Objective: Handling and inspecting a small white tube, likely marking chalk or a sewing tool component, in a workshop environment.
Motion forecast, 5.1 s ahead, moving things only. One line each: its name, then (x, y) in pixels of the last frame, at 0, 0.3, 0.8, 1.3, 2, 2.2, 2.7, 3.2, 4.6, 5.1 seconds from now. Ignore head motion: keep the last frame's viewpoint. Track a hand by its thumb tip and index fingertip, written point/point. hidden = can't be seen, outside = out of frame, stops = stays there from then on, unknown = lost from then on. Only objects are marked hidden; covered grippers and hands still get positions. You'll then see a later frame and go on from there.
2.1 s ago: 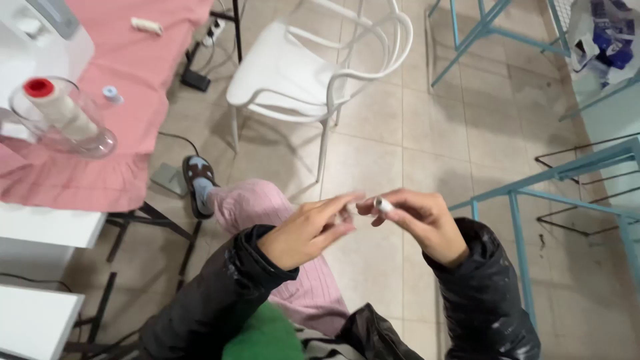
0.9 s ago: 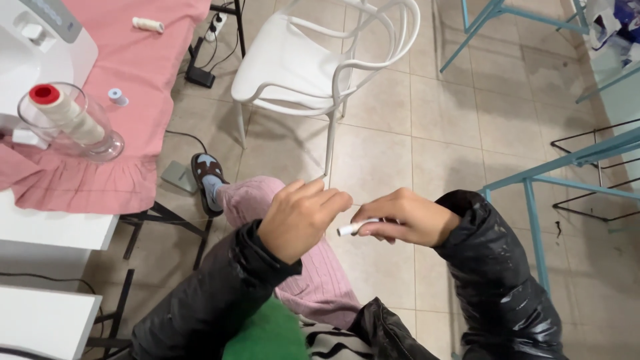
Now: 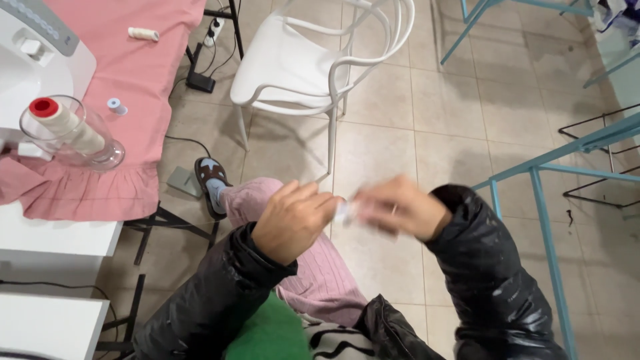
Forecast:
small white tube spool: (345, 210) (351, 190) (340, 220) (332, 237) (322, 226) (320, 243) (322, 197) (321, 204) hidden hidden
left hand: (332, 209)/(332, 209) (338, 219)/(342, 214) (328, 211)/(332, 207) (320, 216)/(319, 211) (305, 212)/(306, 209) (303, 215)/(306, 210) (302, 217)/(310, 210) (297, 217)/(304, 207) (11, 28)/(23, 48) unknown
right hand: (360, 214)/(350, 220) (362, 192)/(357, 193) (356, 218)/(347, 217) (346, 241)/(334, 240) (336, 228)/(325, 231) (334, 246)/(324, 248) (337, 199)/(333, 209) (328, 204)/(322, 205) unknown

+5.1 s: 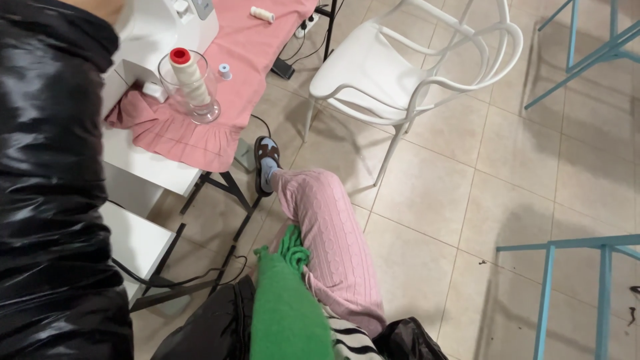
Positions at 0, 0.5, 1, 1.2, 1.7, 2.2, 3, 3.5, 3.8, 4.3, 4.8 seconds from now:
small white tube spool: hidden hidden (411, 234) (418, 220) (414, 232) (396, 255) (410, 228) (394, 252) (416, 206) (409, 224) (391, 252)

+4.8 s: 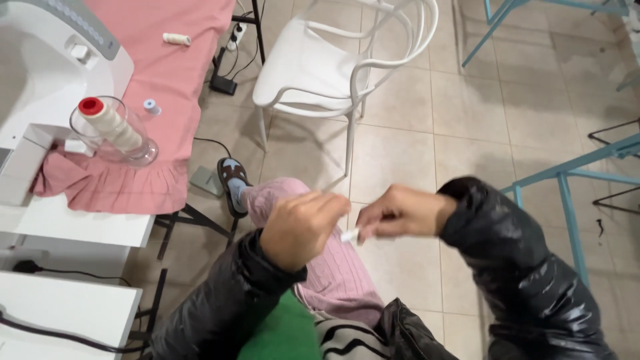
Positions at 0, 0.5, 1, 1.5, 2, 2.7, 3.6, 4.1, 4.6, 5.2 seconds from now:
small white tube spool: (351, 235) (353, 232) (354, 206) (357, 198) (353, 198) (341, 199) (560, 96) hidden hidden (383, 197)
left hand: (340, 214)/(344, 211) (345, 218)/(347, 211) (340, 222)/(346, 215) (339, 222)/(340, 217) (340, 228)/(340, 223) (321, 222)/(327, 213) (63, 44)/(68, 57) unknown
right hand: (369, 206)/(366, 211) (373, 224)/(366, 226) (370, 237)/(362, 228) (362, 232)/(355, 224) (369, 228)/(357, 212) (351, 205)/(345, 198) (573, 97)/(569, 100) unknown

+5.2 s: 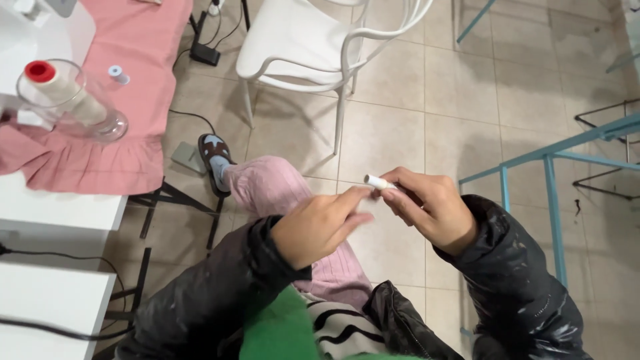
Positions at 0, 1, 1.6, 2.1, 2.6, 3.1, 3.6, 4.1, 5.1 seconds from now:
small white tube spool: (379, 183) (360, 176) (357, 175) (355, 164) (349, 198) (337, 226) (339, 214) (336, 189) (325, 206)
left hand: (368, 229)/(371, 196) (339, 202)/(349, 197) (336, 203)/(338, 201) (329, 206)/(335, 201) (330, 208)/(329, 207) (328, 203)/(329, 199) (325, 202)/(330, 197) (321, 204)/(325, 199) (310, 204)/(313, 199)
right hand: (384, 195)/(378, 191) (372, 181)/(366, 177) (365, 202)/(357, 205) (366, 179)/(358, 189) (356, 183)/(350, 188) (359, 211)/(350, 218) (354, 228)/(351, 235) (350, 210)/(337, 219) (345, 187)/(334, 186)

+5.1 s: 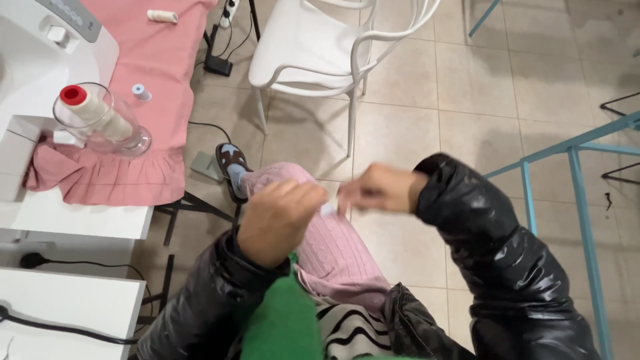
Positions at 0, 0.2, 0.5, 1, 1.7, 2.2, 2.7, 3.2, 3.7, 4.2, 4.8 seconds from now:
small white tube spool: (331, 208) (333, 187) (317, 211) (308, 148) (581, 101) (571, 127) (564, 145) (376, 197) (383, 199) (375, 188) (365, 190)
left hand: (316, 207)/(318, 202) (314, 206)/(318, 200) (304, 198)/(307, 193) (287, 188)/(289, 182) (14, 27)/(28, 45) unknown
right hand: (351, 189)/(339, 189) (341, 177)/(340, 183) (336, 217)/(332, 218) (327, 175)/(313, 171) (592, 98)/(588, 102) unknown

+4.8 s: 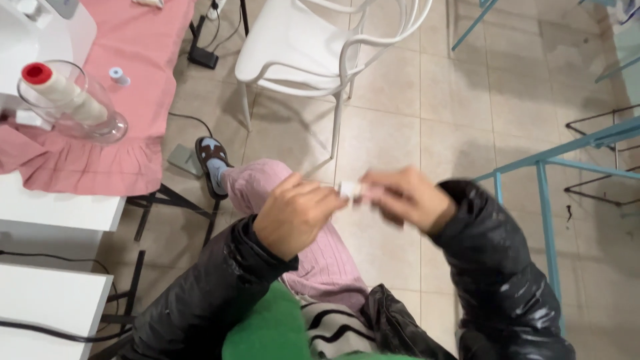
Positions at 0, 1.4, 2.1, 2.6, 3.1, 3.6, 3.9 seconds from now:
small white tube spool: (353, 189) (354, 181) (344, 200) (331, 249) (327, 206) (324, 181) (317, 192)
left hand: (335, 205)/(344, 201) (331, 217)/(336, 213) (329, 213)/(329, 211) (313, 210)/(314, 208) (310, 217)/(312, 212) (306, 220)/(313, 216) (297, 210)/(299, 205)
right hand: (363, 198)/(360, 204) (360, 201)/(353, 206) (355, 214)/(346, 216) (345, 253)/(340, 255) (345, 207)/(331, 205) (333, 187)/(328, 183) (327, 215)/(315, 207)

